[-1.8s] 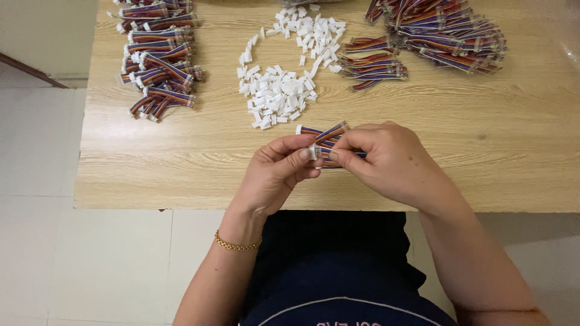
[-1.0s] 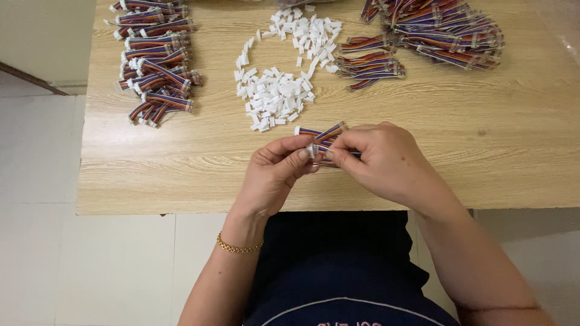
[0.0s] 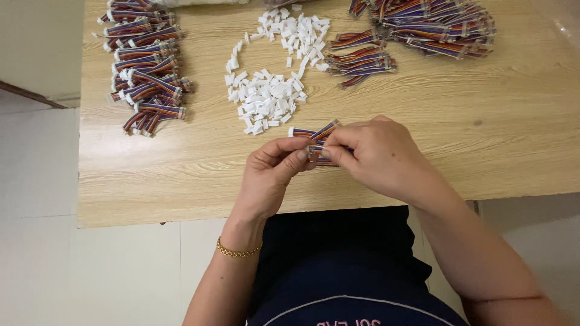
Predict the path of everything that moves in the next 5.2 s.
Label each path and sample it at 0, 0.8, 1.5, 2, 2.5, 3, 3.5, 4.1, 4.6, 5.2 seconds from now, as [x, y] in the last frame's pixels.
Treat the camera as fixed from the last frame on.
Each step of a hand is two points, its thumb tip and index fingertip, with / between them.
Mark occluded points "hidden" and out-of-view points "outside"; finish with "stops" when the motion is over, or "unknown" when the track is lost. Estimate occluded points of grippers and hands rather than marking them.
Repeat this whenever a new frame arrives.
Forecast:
right hand: [326, 151]/[333, 157] [330, 153]/[340, 158] [329, 147]/[334, 154] [324, 149]/[331, 155] [324, 150]/[324, 155] [327, 151]/[328, 155] [323, 147]/[326, 150] [327, 140]/[326, 146] [324, 149]/[330, 153] [322, 147]/[331, 157]

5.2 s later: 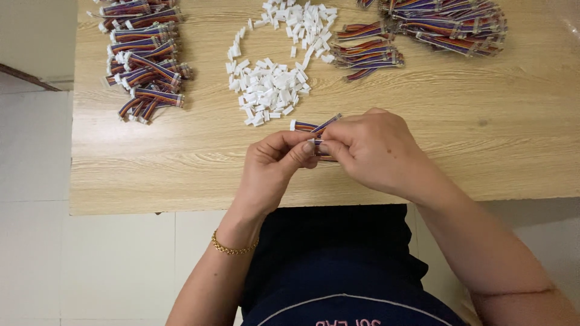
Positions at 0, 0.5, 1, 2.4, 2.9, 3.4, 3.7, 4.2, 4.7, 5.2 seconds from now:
multicolored ribbon cable: [322, 143] [326, 137] [336, 120] [332, 127] [323, 129] [328, 129] [328, 133] [321, 137] [323, 143] [320, 143]
small white connector housing: [312, 142] [318, 136] [306, 113] [303, 116] [303, 121] [306, 123] [310, 129] [306, 135] [308, 143] [306, 142]
left hand: [313, 145]/[314, 136] [322, 136]/[327, 129] [299, 124]/[306, 119] [302, 128]/[312, 127] [304, 130]/[314, 128] [309, 132]/[316, 132] [288, 133]/[298, 126] [300, 132]/[308, 126] [302, 139]/[309, 131] [301, 139]/[308, 132]
right hand: [326, 143]/[335, 153] [333, 135]/[333, 144] [343, 128]/[343, 137] [334, 134]/[334, 141] [321, 135]/[321, 139] [320, 136]/[322, 141] [324, 139]/[326, 144] [322, 162]/[324, 161] [326, 156]/[331, 164] [329, 150]/[337, 162]

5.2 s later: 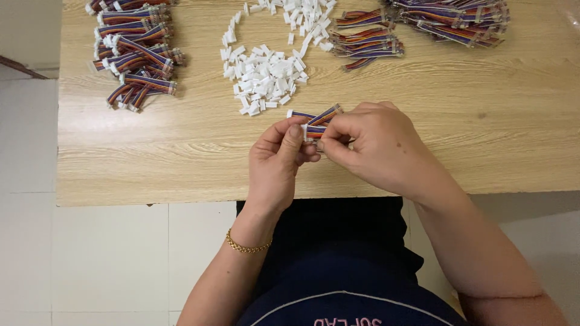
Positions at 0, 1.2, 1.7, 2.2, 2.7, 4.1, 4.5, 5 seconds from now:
multicolored ribbon cable: [318, 132] [318, 131] [318, 132] [318, 132] [320, 130] [319, 141] [322, 151] [321, 142]
small white connector housing: [304, 132] [303, 130] [304, 130] [305, 130] [307, 130] [306, 137] [307, 147] [307, 139]
left hand: [298, 129]/[306, 121] [299, 132]/[306, 121] [299, 134]/[304, 120] [300, 132]/[303, 122] [303, 132]/[307, 121] [298, 137]/[307, 126] [298, 147]/[305, 132] [300, 139]/[307, 127]
right hand: [327, 139]/[335, 152] [330, 139]/[338, 150] [327, 139]/[336, 151] [327, 138]/[339, 151] [329, 136]/[339, 145] [318, 155]/[322, 165] [326, 165]/[333, 175] [325, 158]/[328, 164]

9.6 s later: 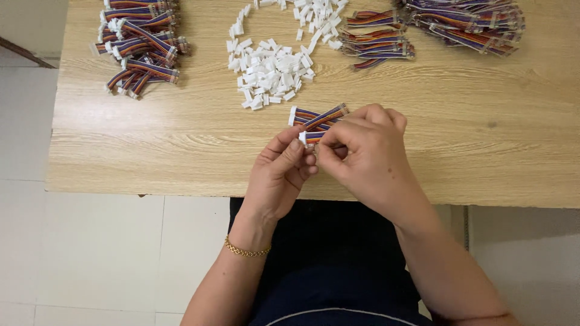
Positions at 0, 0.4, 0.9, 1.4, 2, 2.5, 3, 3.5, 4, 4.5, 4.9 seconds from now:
multicolored ribbon cable: [315, 138] [315, 138] [318, 140] [321, 140] [322, 140] [319, 141] [317, 139] [323, 141] [320, 120] [327, 132] [326, 129]
small white connector housing: [303, 138] [303, 138] [306, 140] [308, 139] [308, 141] [308, 142] [306, 138] [312, 143] [285, 122] [294, 132] [293, 126]
left hand: [298, 142]/[304, 129] [299, 144]/[302, 129] [302, 148]/[303, 132] [305, 147]/[306, 134] [306, 149]/[305, 134] [306, 151]/[304, 137] [305, 145]/[304, 132] [311, 151]/[311, 140] [284, 129]/[283, 115] [301, 135]/[297, 118] [302, 130]/[299, 114]
right hand: [318, 147]/[325, 153] [320, 147]/[329, 157] [324, 149]/[331, 160] [327, 149]/[334, 158] [327, 145]/[336, 157] [323, 149]/[331, 159] [320, 148]/[328, 156] [324, 148]/[332, 158] [342, 134]/[339, 119] [352, 129]/[352, 109] [396, 71]/[393, 67]

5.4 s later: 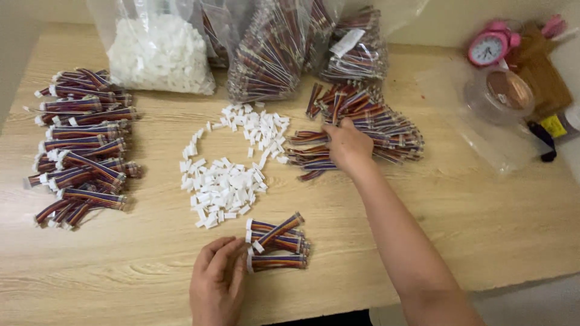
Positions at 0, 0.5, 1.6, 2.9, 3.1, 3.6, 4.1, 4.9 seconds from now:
multicolored ribbon cable: [311, 138] [317, 134] [300, 272] [321, 262] [315, 262] [301, 284] [285, 264] [288, 269]
left hand: [243, 256]/[242, 243] [245, 255]/[245, 239] [301, 283]/[309, 278] [296, 285]/[303, 285] [290, 285]/[296, 287] [297, 296]/[298, 294] [293, 276]/[293, 263] [281, 271]/[287, 267]
right hand: [338, 145]/[323, 127] [329, 135]/[330, 134] [318, 254]/[314, 242] [337, 241]/[337, 241] [331, 241]/[329, 240] [306, 286]/[299, 276] [292, 271]/[291, 276] [288, 275]/[286, 280]

